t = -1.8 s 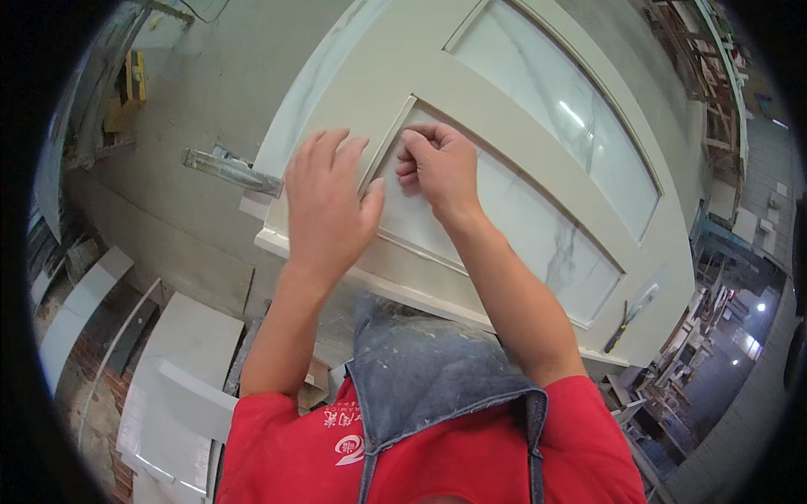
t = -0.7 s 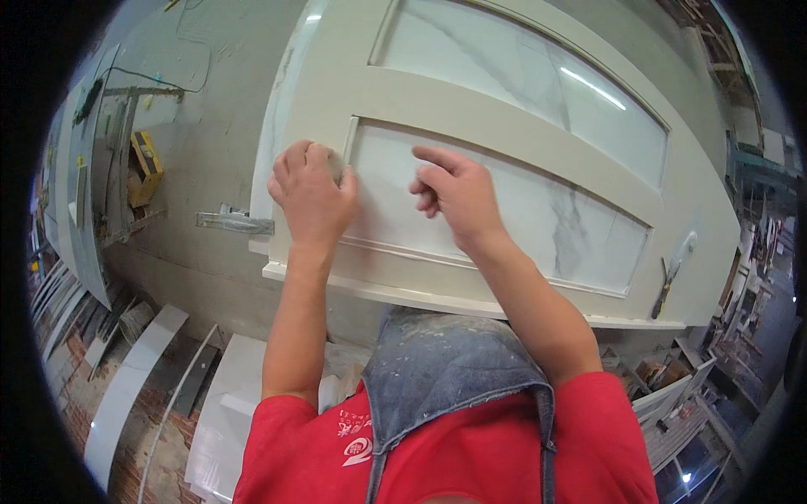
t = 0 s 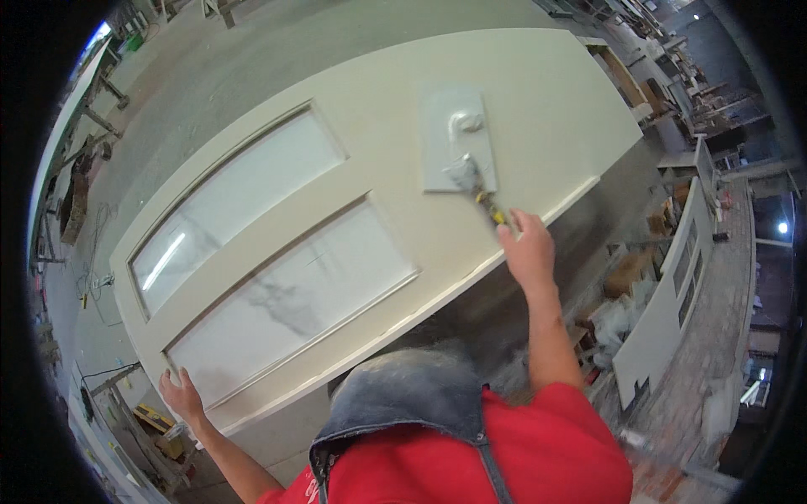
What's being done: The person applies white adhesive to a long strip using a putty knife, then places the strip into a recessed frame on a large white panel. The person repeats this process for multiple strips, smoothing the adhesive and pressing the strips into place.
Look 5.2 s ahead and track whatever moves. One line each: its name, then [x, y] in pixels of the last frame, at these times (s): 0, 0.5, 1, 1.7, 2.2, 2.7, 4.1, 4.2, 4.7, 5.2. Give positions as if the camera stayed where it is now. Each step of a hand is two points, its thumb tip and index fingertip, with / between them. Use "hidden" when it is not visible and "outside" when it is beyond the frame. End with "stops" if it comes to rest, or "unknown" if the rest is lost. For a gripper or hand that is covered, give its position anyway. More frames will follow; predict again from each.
putty knife with black and yellow handle: [482, 197] [492, 191] [485, 205] [500, 180] [504, 181] [479, 189] [438, 203] [444, 204] [535, 156] [516, 225]
long cream trim strip: [202, 175] [202, 175] [202, 175] [202, 175] [202, 175] [202, 175] [211, 187] [214, 183] [214, 163] [392, 193]
left hand: [183, 369]/[168, 367] [396, 245]/[385, 211] [442, 233]/[435, 197] [439, 236]/[431, 202] [444, 229]/[436, 203] [169, 224]/[174, 226] [162, 226]/[167, 222] [162, 226]/[168, 223] [123, 211]/[131, 201] [352, 171]/[350, 152]
right hand: [500, 231]/[511, 213] [507, 211]/[499, 195] [491, 210]/[483, 209] [510, 191]/[503, 184] [520, 191]/[513, 191] [474, 209]/[473, 202] [432, 227]/[434, 217] [436, 227]/[438, 217] [513, 172]/[510, 179] [502, 266]/[501, 256]

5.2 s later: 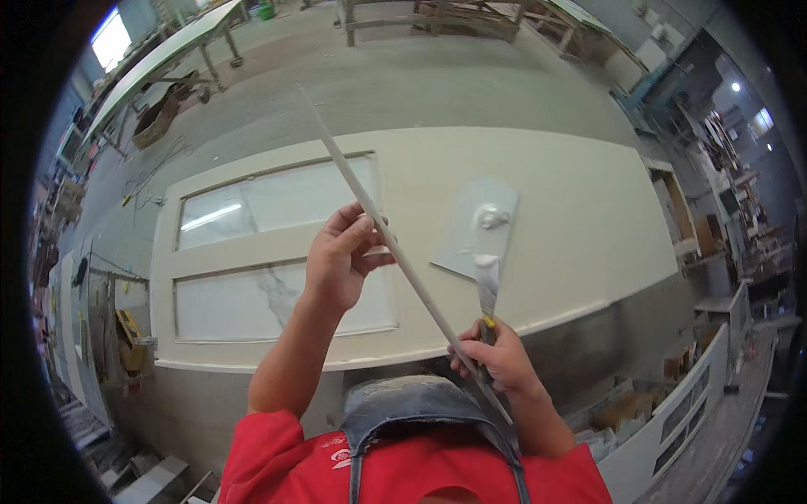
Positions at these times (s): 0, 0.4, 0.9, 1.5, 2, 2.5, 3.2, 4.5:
putty knife with black and yellow handle: [488, 314] [527, 311] [478, 141] [426, 112] [470, 205] [529, 257] [517, 279] [434, 250]
long cream trim strip: [395, 249] [456, 267] [459, 240] [455, 237] [448, 238] [394, 248] [375, 193] [375, 163]
left hand: [365, 220]/[371, 206] [469, 291]/[453, 247] [473, 325]/[460, 277] [460, 323]/[450, 268] [460, 314]/[449, 263] [383, 233]/[371, 192] [370, 214]/[371, 180] [371, 240]/[377, 186]
right hand: [461, 344]/[467, 336] [503, 327]/[508, 327] [496, 167]/[480, 146] [443, 137]/[439, 110] [485, 231]/[486, 201] [532, 273]/[539, 258] [521, 290]/[525, 289] [441, 280]/[447, 253]

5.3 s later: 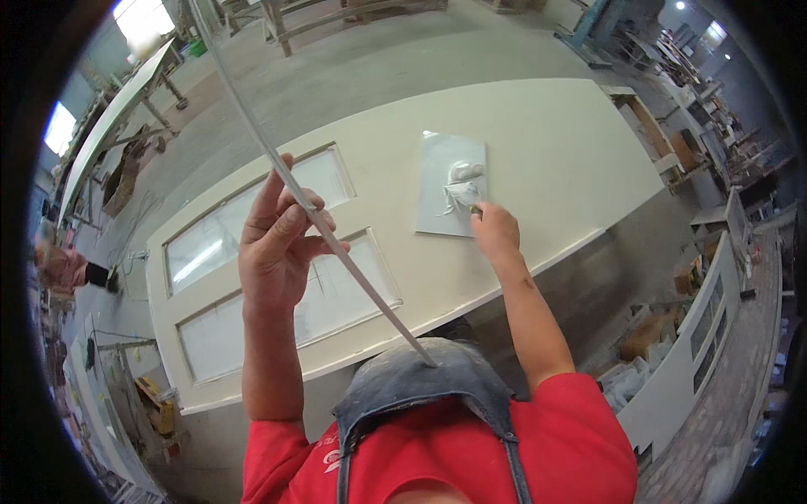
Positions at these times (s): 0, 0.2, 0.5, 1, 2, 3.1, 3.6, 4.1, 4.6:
putty knife with black and yellow handle: [472, 205] [481, 218] [462, 202] [388, 215] [454, 260] [483, 202] [462, 207] [386, 234] [439, 213]
long cream trim strip: [277, 164] [272, 155] [257, 145] [259, 158] [235, 175] [199, 235] [200, 233] [190, 225] [209, 222]
left hand: [299, 212]/[293, 156] [292, 204]/[289, 154] [281, 195]/[271, 146] [276, 191]/[264, 145] [187, 178]/[179, 139] [136, 237]/[125, 207] [144, 248]/[129, 222] [141, 242]/[127, 216] [139, 241]/[130, 219]
right hand: [476, 216]/[480, 209] [485, 228]/[486, 222] [484, 220]/[475, 207] [423, 235]/[397, 207] [483, 281]/[471, 253] [487, 211]/[489, 206] [490, 218]/[475, 205] [431, 237]/[400, 214] [480, 222]/[454, 195]

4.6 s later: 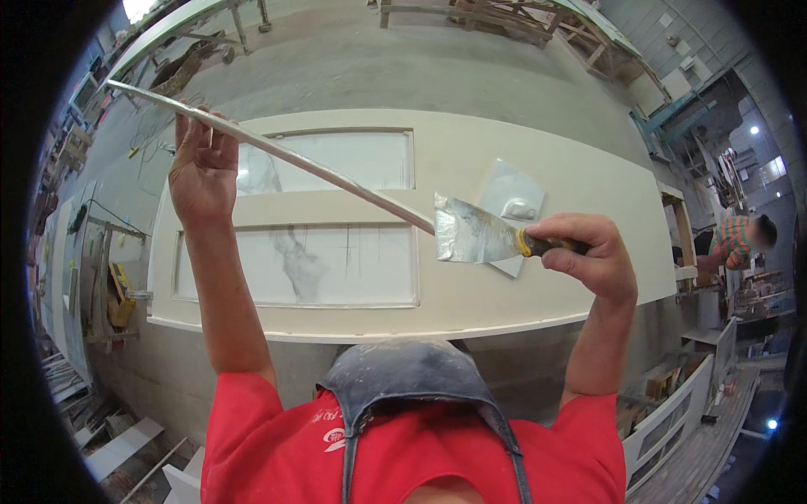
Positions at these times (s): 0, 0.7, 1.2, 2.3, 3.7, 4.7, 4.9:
putty knife with black and yellow handle: [511, 241] [505, 226] [524, 276] [513, 268] stops
long cream trim strip: [271, 147] [261, 144] [250, 157] [282, 149] [285, 142] [304, 143] [305, 143]
left hand: [190, 132]/[190, 105] [183, 142]/[188, 121] [181, 156]/[181, 139] [225, 153]/[228, 149] [233, 151]/[239, 153] [219, 159]/[222, 162] [219, 160]/[223, 163]
right hand: [541, 263]/[530, 231] [517, 256]/[520, 226] [524, 291]/[529, 278] [422, 165]/[416, 167] [412, 137]/[408, 141] [376, 138]/[374, 144] [376, 138]/[373, 144]

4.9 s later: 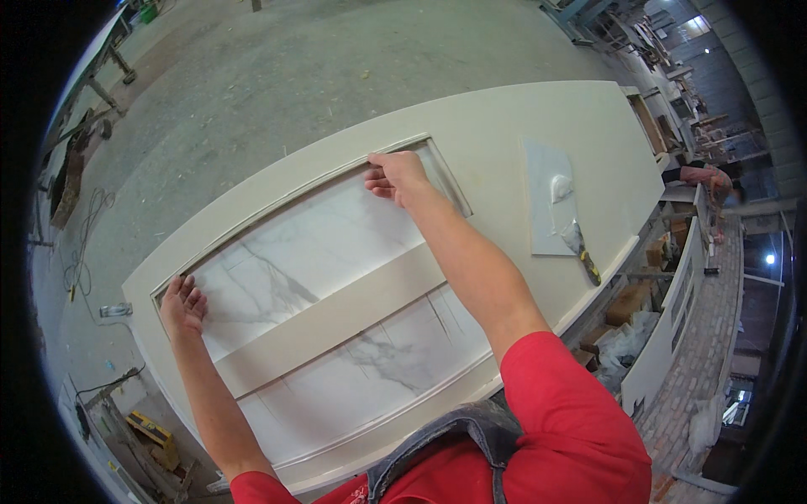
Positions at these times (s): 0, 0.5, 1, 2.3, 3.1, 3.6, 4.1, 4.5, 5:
putty knife with black and yellow handle: [583, 252] [583, 252] [583, 252] [593, 249] [580, 204] [581, 225] [613, 240] [602, 265] [612, 260]
short cream trim strip: [451, 176] [451, 176] [451, 176] [451, 176] [451, 176] [451, 176] [451, 176] [433, 178] [440, 182]
left hand: [175, 276]/[181, 275] [220, 256]/[204, 228] [228, 243]/[214, 216] [523, 271]/[523, 243] [523, 270]/[523, 243] [524, 268]/[524, 244] [429, 187]/[414, 181] [411, 178]/[411, 186] [412, 176]/[411, 181]
right hand: [370, 156]/[369, 164] [378, 158]/[379, 168] [380, 156]/[381, 168] [592, 263]/[582, 253] [578, 211]/[567, 205] [583, 236]/[574, 228] [611, 256]/[601, 238] [600, 281]/[591, 264] [607, 274]/[598, 256]

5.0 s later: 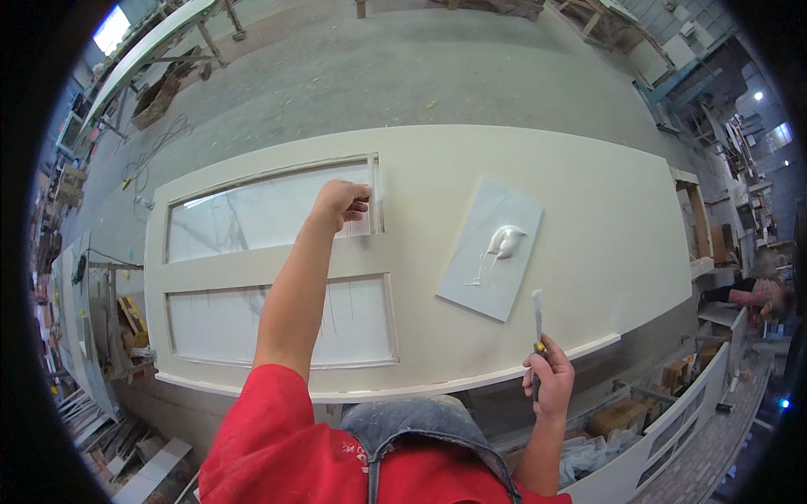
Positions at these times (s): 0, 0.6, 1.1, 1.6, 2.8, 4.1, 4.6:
putty knife with black and yellow handle: [540, 341] [514, 310] [480, 316] [472, 319] [504, 334] [523, 345] [530, 326]
short cream trim strip: [372, 195] [450, 278] [451, 312] [447, 315] [424, 258] [444, 346] [354, 204]
left hand: [368, 189]/[368, 193] [445, 275]/[449, 245] [443, 300]/[454, 252] [436, 300]/[449, 261] [395, 232]/[406, 186] [412, 337]/[436, 327] [352, 197]/[353, 186]
right hand: [535, 358]/[538, 334] [519, 332]/[512, 299] [490, 330]/[491, 290] [478, 331]/[487, 296] [494, 344]/[514, 324] [534, 364]/[529, 331] [533, 343]/[530, 319]

